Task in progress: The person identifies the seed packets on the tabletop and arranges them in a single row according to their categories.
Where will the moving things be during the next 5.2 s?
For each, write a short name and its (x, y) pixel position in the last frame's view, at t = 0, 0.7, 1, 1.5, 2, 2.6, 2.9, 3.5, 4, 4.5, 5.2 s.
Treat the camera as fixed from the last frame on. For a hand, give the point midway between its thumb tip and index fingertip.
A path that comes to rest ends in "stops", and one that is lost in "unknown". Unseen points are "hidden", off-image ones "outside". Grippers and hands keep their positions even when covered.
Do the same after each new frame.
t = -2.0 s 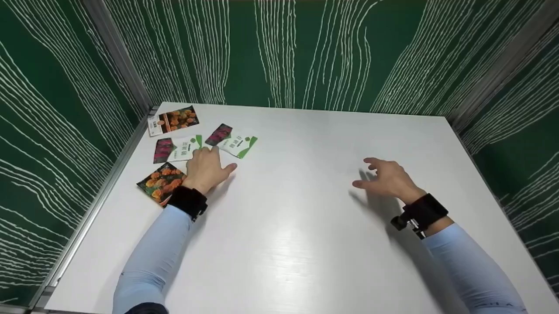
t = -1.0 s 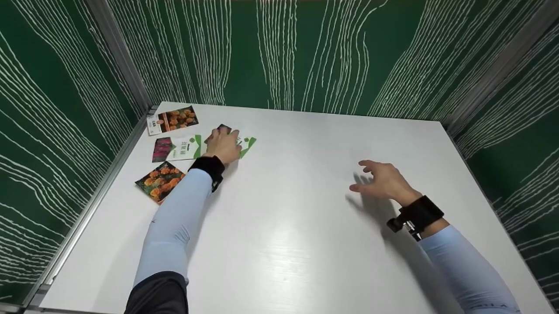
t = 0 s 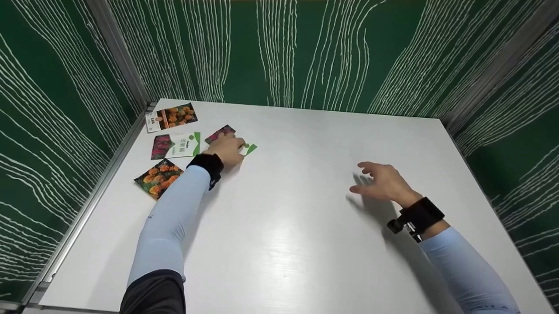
green and white seed packet with pink flowers: (231, 141) (236, 146) (239, 144) (236, 142) (240, 139) (262, 147) (273, 155) (284, 167) (286, 182) (285, 192) (284, 198)
left hand: (255, 148) (247, 138) (245, 133) (239, 123) (240, 119) (264, 126) (277, 132) (292, 145) (297, 160) (296, 170) (293, 177)
right hand: (366, 175) (361, 178) (357, 181) (356, 181) (348, 178) (329, 168) (319, 167) (313, 166) (310, 173) (310, 179) (309, 184)

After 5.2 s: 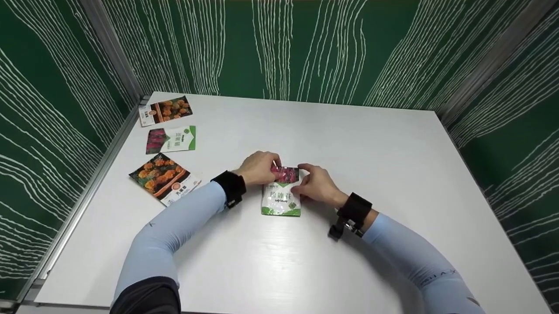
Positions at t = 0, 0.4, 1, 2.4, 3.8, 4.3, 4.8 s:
left hand: (290, 170) (289, 172) (286, 171) (275, 159) (237, 138) (221, 133) (209, 127)

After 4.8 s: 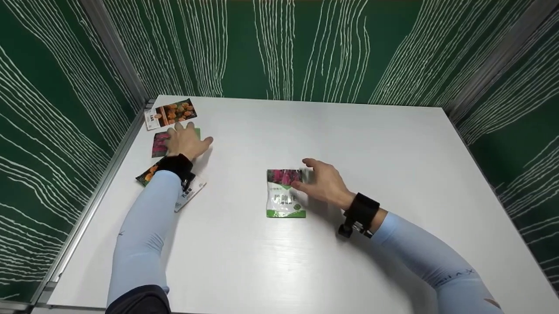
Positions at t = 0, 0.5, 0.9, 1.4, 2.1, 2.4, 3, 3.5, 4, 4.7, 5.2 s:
green and white seed packet with pink flowers: (176, 143) (176, 143) (176, 143) (175, 141) (180, 142) (180, 140) (185, 134) (187, 130) (194, 127) (216, 123) (226, 123)
left hand: (213, 129) (205, 128) (198, 132) (191, 135) (189, 131) (183, 124) (179, 115) (181, 110) (188, 107) (208, 105) (219, 105)

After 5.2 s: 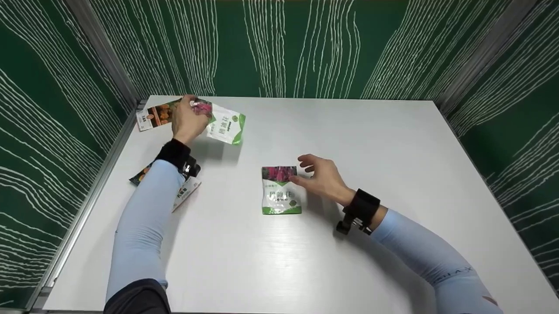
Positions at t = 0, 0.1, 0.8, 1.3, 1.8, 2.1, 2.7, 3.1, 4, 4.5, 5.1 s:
green and white seed packet with pink flowers: (219, 121) (222, 121) (242, 129) (248, 133) (263, 143) (271, 146) (285, 157) (293, 163) (310, 160) (315, 169) (321, 179)
left hand: (212, 103) (214, 104) (237, 111) (245, 114) (262, 120) (271, 122) (291, 131) (301, 136) (308, 149) (312, 151) (320, 158)
right hand: (306, 168) (306, 168) (306, 166) (306, 164) (307, 159) (306, 155) (308, 155) (311, 158) (331, 157) (338, 165) (342, 174)

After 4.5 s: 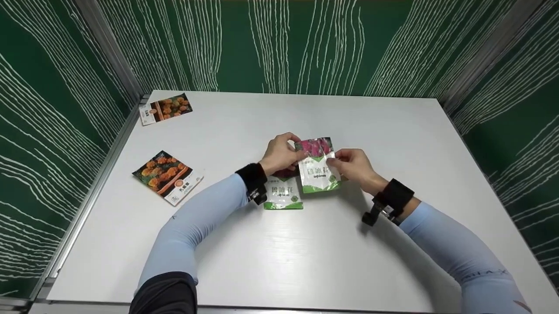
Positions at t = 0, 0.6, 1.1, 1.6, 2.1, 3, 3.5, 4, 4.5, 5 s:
green and white seed packet with pink flowers: (318, 165) (323, 175) (322, 181) stops
left hand: (315, 147) (323, 155) (321, 162) (321, 165) (320, 169) (316, 165) (308, 160) (294, 158) (283, 158) (266, 156)
right hand: (340, 161) (344, 171) (344, 178) (346, 179) (347, 180) (348, 175) (347, 166) stops

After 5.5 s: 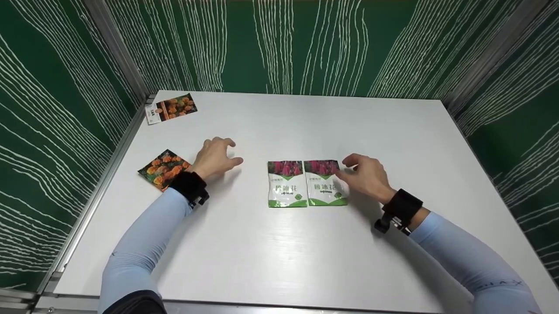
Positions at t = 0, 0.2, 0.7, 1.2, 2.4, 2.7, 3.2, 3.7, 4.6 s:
orange marigold seed packet: (170, 174) (170, 174) (170, 174) (173, 174) (177, 171) (174, 165) (179, 160) (190, 149) (207, 148)
left hand: (250, 151) (239, 150) (218, 150) (192, 158) (186, 149) (179, 146) (182, 146) (190, 136) (203, 131)

